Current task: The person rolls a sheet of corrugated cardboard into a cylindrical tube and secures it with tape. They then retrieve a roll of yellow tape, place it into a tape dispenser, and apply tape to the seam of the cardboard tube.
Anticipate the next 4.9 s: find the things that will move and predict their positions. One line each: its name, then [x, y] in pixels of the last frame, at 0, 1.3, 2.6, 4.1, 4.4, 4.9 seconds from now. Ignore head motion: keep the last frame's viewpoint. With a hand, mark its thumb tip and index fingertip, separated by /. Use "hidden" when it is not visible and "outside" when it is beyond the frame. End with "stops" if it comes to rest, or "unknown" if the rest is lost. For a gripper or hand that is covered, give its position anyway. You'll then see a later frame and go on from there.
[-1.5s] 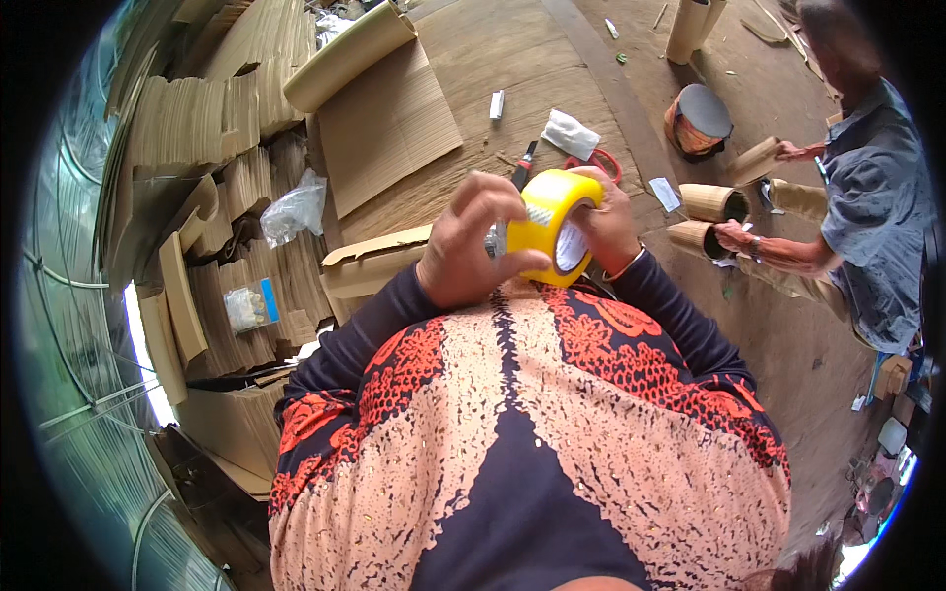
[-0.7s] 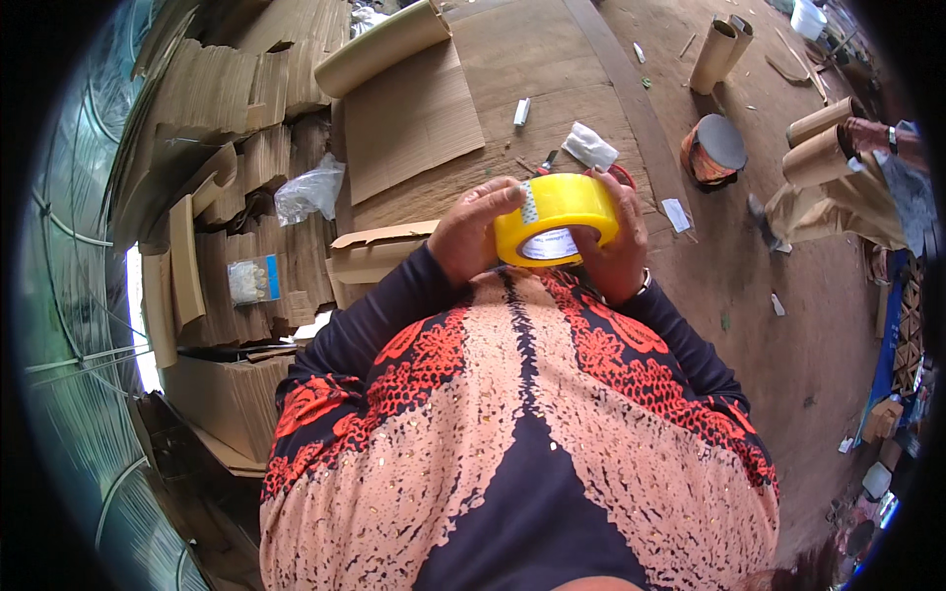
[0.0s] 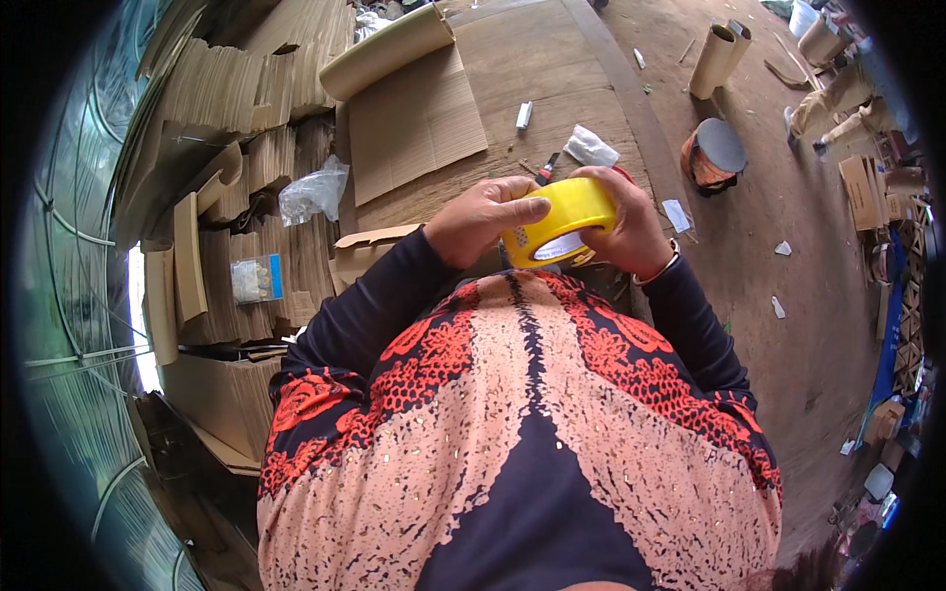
yellow tape roll: [559, 223] [561, 231] [554, 240] [549, 235] stops
left hand: [545, 203]/[553, 211] [548, 254]/[544, 189] [545, 246]/[546, 196] [553, 257]/[516, 179] [555, 251]/[510, 176] [551, 256]/[499, 175]
right hand: [582, 229]/[573, 178] [576, 227]/[555, 184] [563, 233]/[542, 193] [557, 230]/[535, 192] [554, 229]/[535, 192] [549, 230]/[530, 194]

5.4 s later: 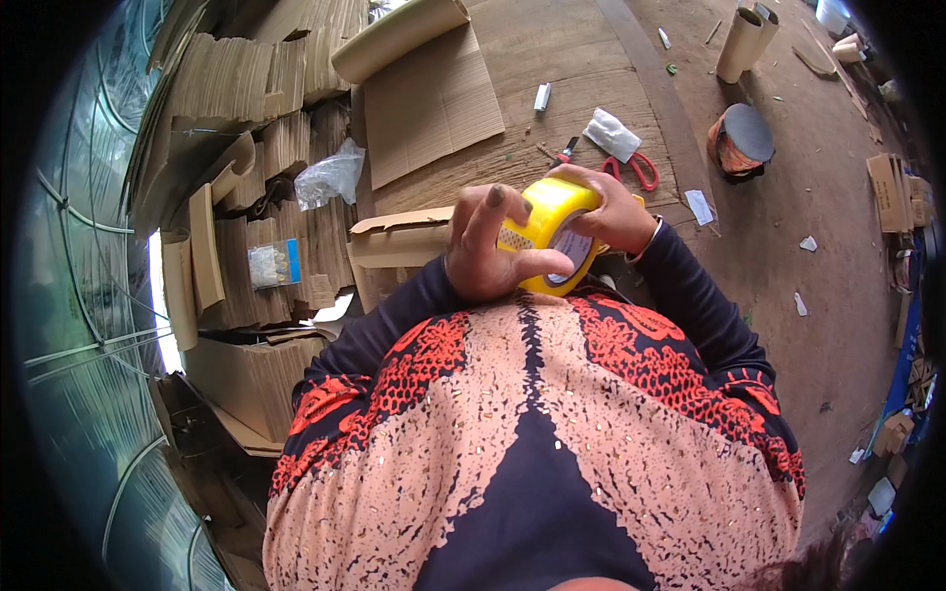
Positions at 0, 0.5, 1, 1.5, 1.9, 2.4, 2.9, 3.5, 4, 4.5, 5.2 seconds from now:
yellow tape roll: [553, 235] [549, 241] [537, 236] [542, 235] [538, 234] [534, 235] [533, 232] [537, 225] [546, 218] [539, 228] [545, 219]
left hand: [564, 276]/[498, 183] [547, 297]/[499, 189] [544, 303]/[476, 201] [544, 296]/[498, 190] [538, 299]/[476, 186] [537, 293]/[457, 192] [537, 279]/[467, 185] [507, 227]/[484, 181] [508, 226]/[504, 212] [499, 235]/[495, 235] [492, 232]/[465, 189]
right hand: [565, 230]/[537, 188] [554, 233]/[527, 193] [540, 229]/[514, 195] [545, 230]/[516, 196] [546, 228]/[515, 194] [540, 232]/[511, 199] [540, 228]/[512, 197] [543, 214]/[524, 185] [557, 208]/[560, 170] [561, 219]/[556, 183] [546, 205]/[516, 163]

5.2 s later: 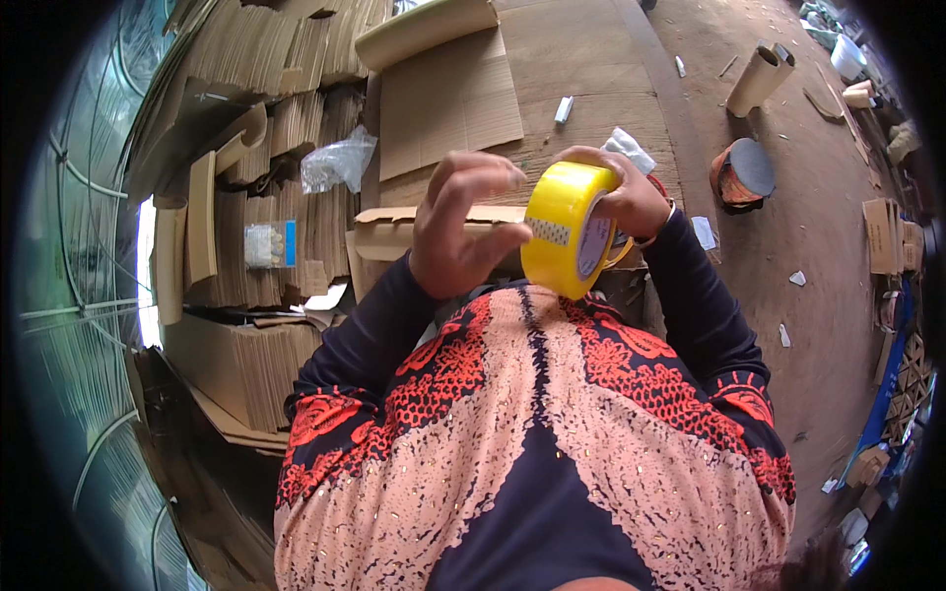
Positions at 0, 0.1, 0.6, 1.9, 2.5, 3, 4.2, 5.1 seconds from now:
yellow tape roll: [571, 229] [565, 243] [558, 268] [551, 279] [549, 284] stops
left hand: [533, 235]/[510, 189] [545, 276]/[524, 227] [557, 306]/[534, 283] [523, 358]/[510, 304] [517, 374]/[512, 313] [509, 367]/[505, 306] [514, 358]/[487, 303] [530, 349]/[490, 305]
right hand: [575, 216]/[547, 171] [568, 232]/[535, 187] [555, 255]/[519, 216] [541, 264]/[508, 229] [538, 274]/[505, 237] [536, 272]/[502, 238] [537, 266]/[508, 229] [543, 266]/[512, 226]

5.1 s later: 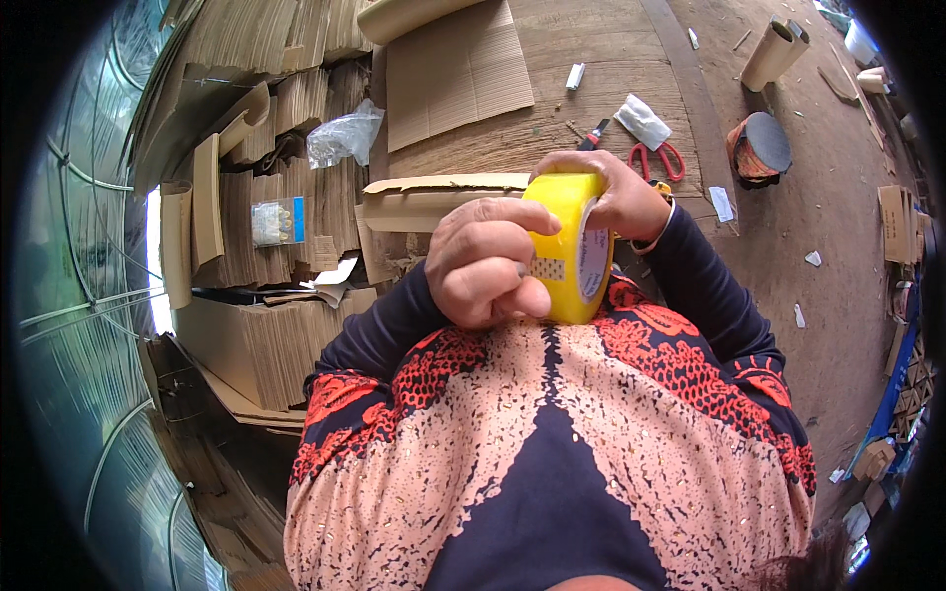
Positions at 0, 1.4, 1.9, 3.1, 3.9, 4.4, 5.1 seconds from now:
yellow tape roll: [568, 248] [584, 228] [598, 175] [613, 167] [642, 213] [647, 230] [663, 198]
left hand: [553, 321]/[508, 269] [508, 211]/[509, 212] [537, 158]/[541, 147] [561, 116]/[555, 124] [666, 172]/[653, 154] [620, 200]/[639, 175] [605, 97]/[631, 89]
right hand: [564, 230]/[530, 188] [592, 211]/[572, 159] [619, 173]/[633, 117] [616, 190]/[651, 144] [652, 224]/[633, 140] [649, 236]/[625, 173] [684, 173]/[665, 147]

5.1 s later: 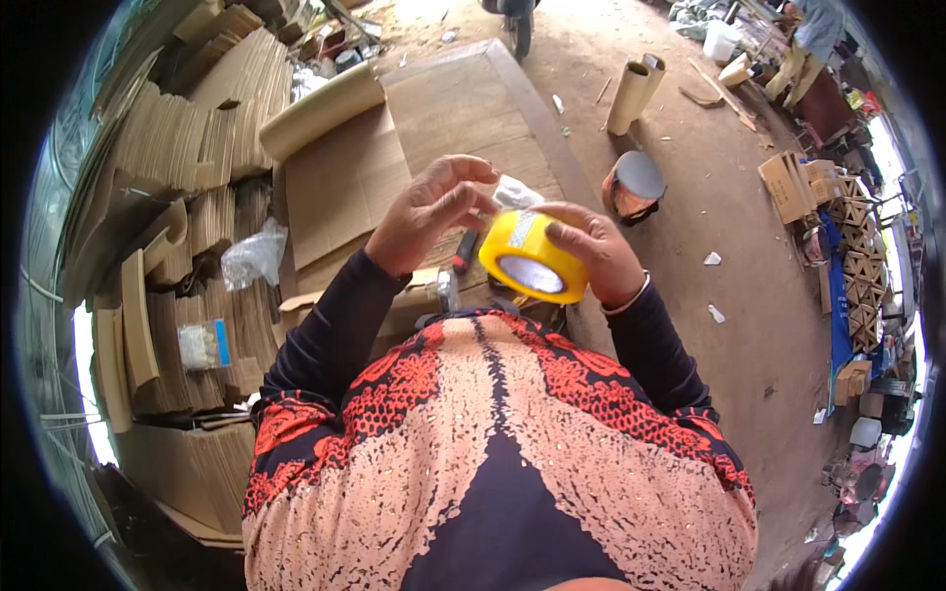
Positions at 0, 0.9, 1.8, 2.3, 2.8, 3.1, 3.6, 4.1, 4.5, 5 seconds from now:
yellow tape roll: [535, 256] [471, 278] [465, 288] [435, 291] [411, 305] [406, 312] [368, 296] [395, 270] [427, 261] [406, 278]
orange and black tape dispenser: [508, 280] [508, 280] [508, 280] [508, 280] [508, 280] [508, 280] [508, 280] [532, 282] [457, 177] [349, 225]
left hand: [468, 186]/[490, 174] [455, 230]/[451, 228] [451, 229]/[449, 223] [426, 239]/[419, 241] [403, 252]/[396, 254] [384, 255]/[385, 263] [326, 254]/[328, 258] [344, 237]/[350, 239] [379, 225]/[383, 235] [372, 244]/[374, 251]
right hand: [547, 229]/[528, 214] [488, 289]/[481, 234] [461, 233]/[460, 231] [433, 239]/[436, 236] [439, 233]/[459, 208] [441, 293]/[450, 279] [524, 299]/[535, 295] [550, 303]/[555, 295] [504, 232]/[521, 197] [447, 315]/[477, 245]

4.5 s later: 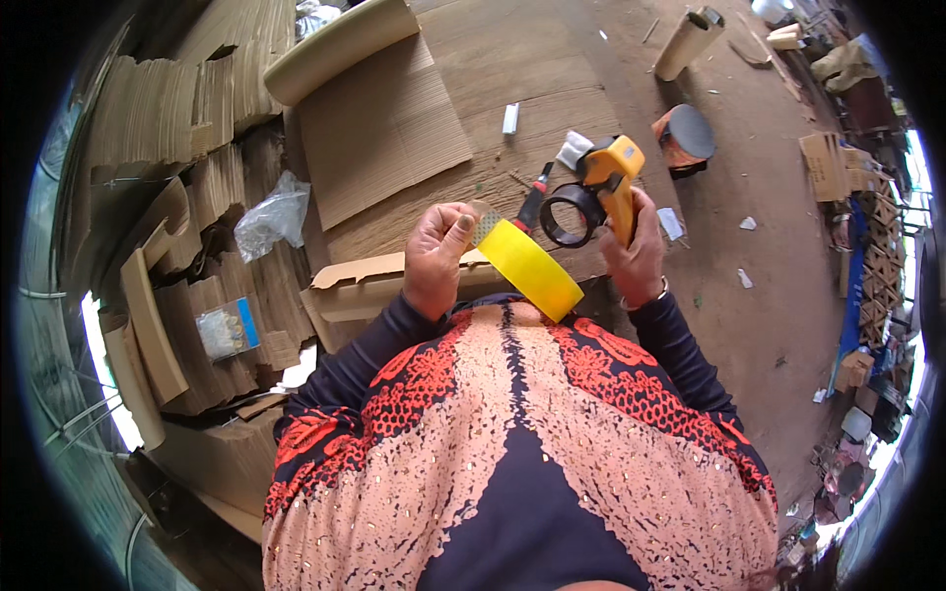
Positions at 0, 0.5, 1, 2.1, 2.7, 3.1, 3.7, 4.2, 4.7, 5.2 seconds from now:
yellow tape roll: [529, 269] [513, 300] [505, 284] [524, 241] [499, 273] [472, 266] hidden hidden hidden hidden
orange and black tape dispenser: [600, 189] [528, 299] [533, 260] [561, 221] [534, 251] [502, 255] [486, 223] [495, 228] [561, 237] [523, 238]
left hand: [464, 217]/[466, 228] [462, 249]/[463, 255] [462, 296]/[458, 238] [499, 223]/[494, 195] [481, 259]/[480, 257] [470, 238]/[457, 234] [443, 186]/[432, 192] [451, 214]/[441, 217] [405, 213]/[397, 195] [477, 225]/[489, 231]
right hand: [605, 225]/[628, 187] [562, 346]/[605, 270] [557, 322]/[599, 248] [558, 262]/[573, 214] [510, 292]/[519, 239] [508, 285]/[527, 216] [493, 254]/[510, 194] [497, 250]/[506, 198] [584, 258]/[588, 217] [562, 275]/[557, 228]

